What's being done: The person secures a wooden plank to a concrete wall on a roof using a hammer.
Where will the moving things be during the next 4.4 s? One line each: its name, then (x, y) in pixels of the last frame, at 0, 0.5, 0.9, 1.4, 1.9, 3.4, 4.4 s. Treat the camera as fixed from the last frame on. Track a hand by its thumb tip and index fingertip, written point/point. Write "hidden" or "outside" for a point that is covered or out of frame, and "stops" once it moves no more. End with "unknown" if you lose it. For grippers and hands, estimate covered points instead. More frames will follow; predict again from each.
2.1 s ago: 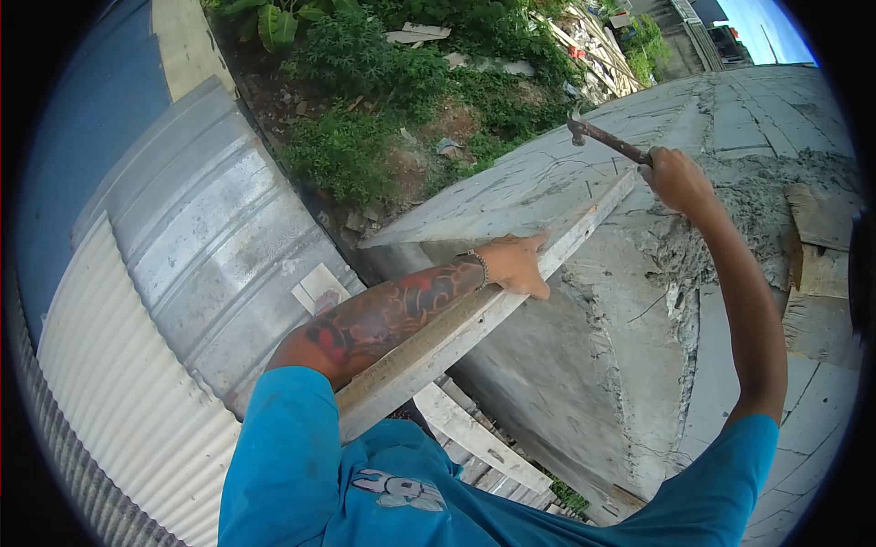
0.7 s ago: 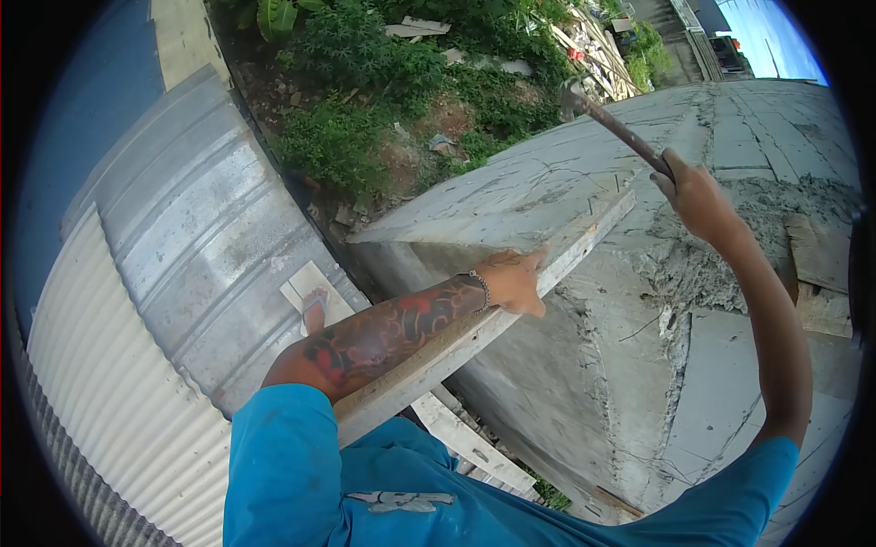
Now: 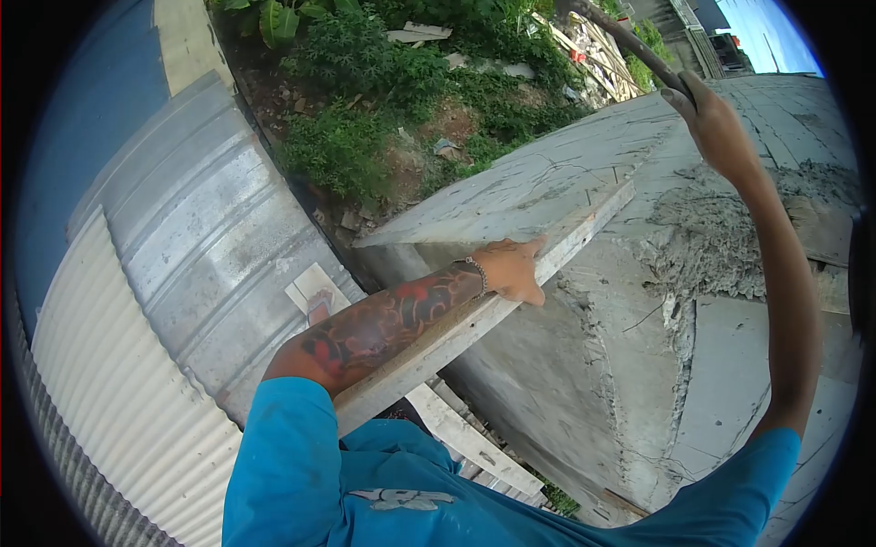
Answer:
claw hammer: (643, 55) (651, 61) (669, 59) (676, 81) (654, 102) (623, 121) (757, 142)
right hand: (670, 98)/(678, 91) (659, 115)/(668, 116) (677, 107)/(686, 104) (674, 123)/(681, 120) (682, 158)/(690, 149) (676, 150)/(684, 141) (758, 187)/(743, 192)

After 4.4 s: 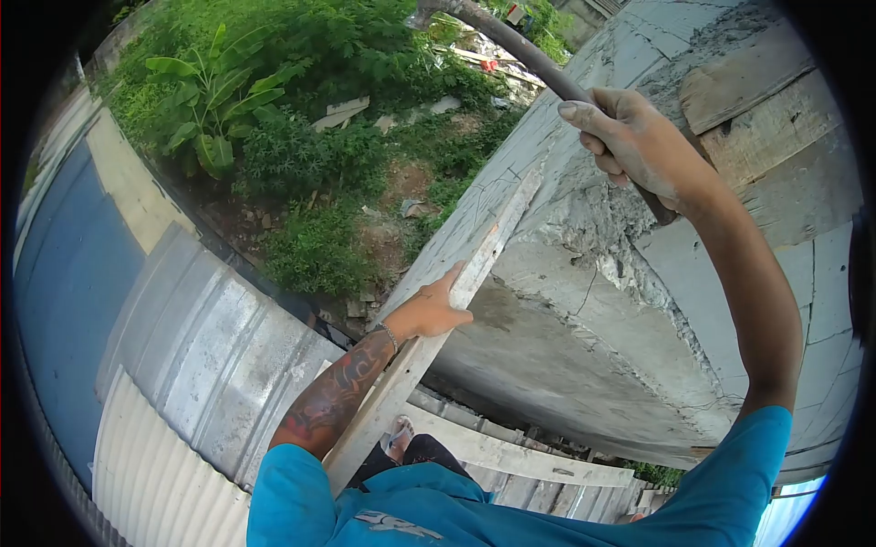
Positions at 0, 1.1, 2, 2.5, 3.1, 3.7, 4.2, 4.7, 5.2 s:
claw hammer: (545, 68) (454, 60) (450, 33) (450, 54) (500, 181) (427, 114) (460, 54) (472, 63) (508, 185)
right hand: (565, 113)/(573, 125) (474, 100)/(511, 110) (456, 60)/(499, 73) (469, 101)/(504, 106) (527, 180)/(548, 161) (465, 122)/(495, 109) (465, 98)/(496, 94) (483, 97)/(501, 94) (552, 190)/(566, 176)

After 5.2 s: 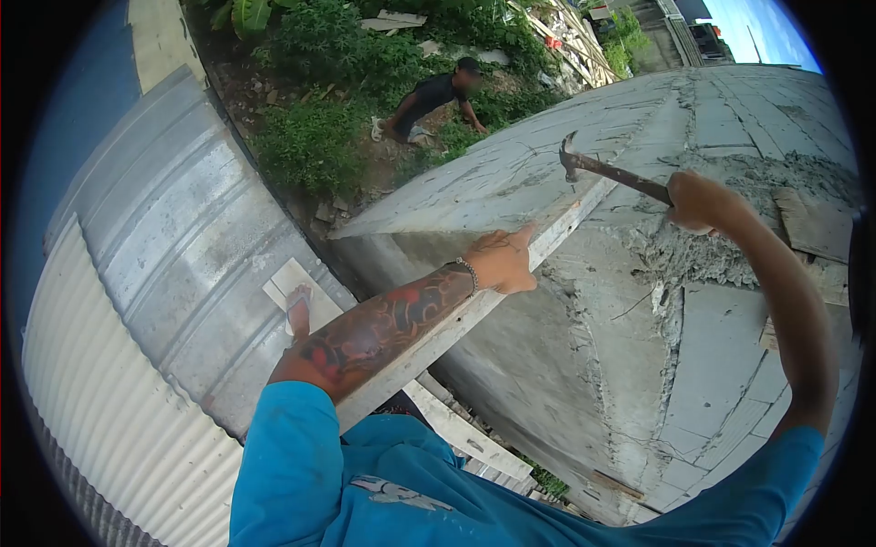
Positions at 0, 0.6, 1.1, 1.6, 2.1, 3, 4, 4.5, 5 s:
claw hammer: (632, 181) (755, 216) (640, 142) (670, 33) (617, 178) (628, 186) (631, 135) (649, 61) (666, 35)
right hand: (672, 210)/(686, 206) (744, 287)/(734, 298) (671, 168)/(686, 179) (663, 47)/(678, 96) (640, 137)/(667, 169) (644, 180)/(672, 189) (674, 141)/(688, 144) (677, 98)/(696, 109) (656, 64)/(675, 80)

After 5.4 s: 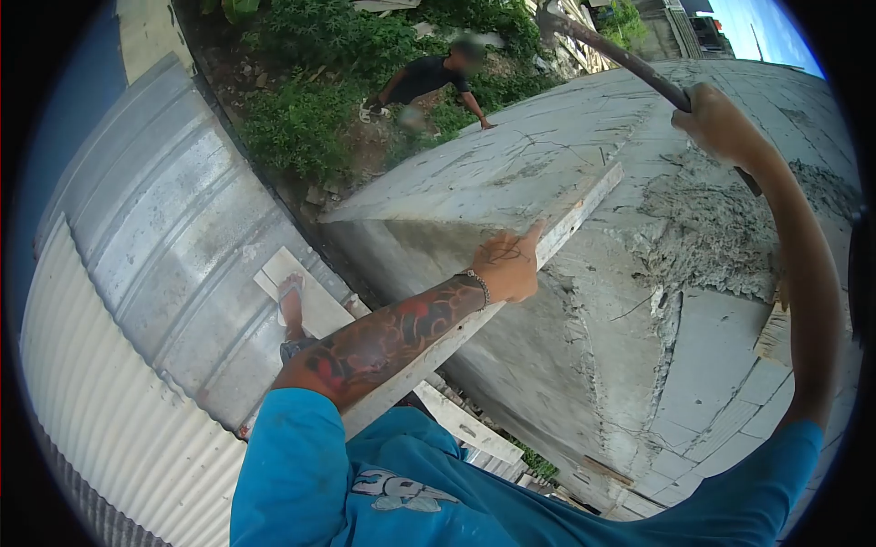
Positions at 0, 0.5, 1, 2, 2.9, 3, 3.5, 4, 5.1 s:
claw hammer: (646, 74) (745, 110) (779, 240) (626, 172) (626, 161) (629, 118) (613, 45) (705, 38) (731, 264)
right hand: (677, 115)/(693, 122) (733, 140)/(738, 155) (755, 288)/(754, 302) (662, 198)/(668, 200) (640, 173)/(668, 171) (648, 128)/(678, 135) (635, 60)/(666, 76) (674, 62)/(694, 69) (696, 332)/(698, 350)

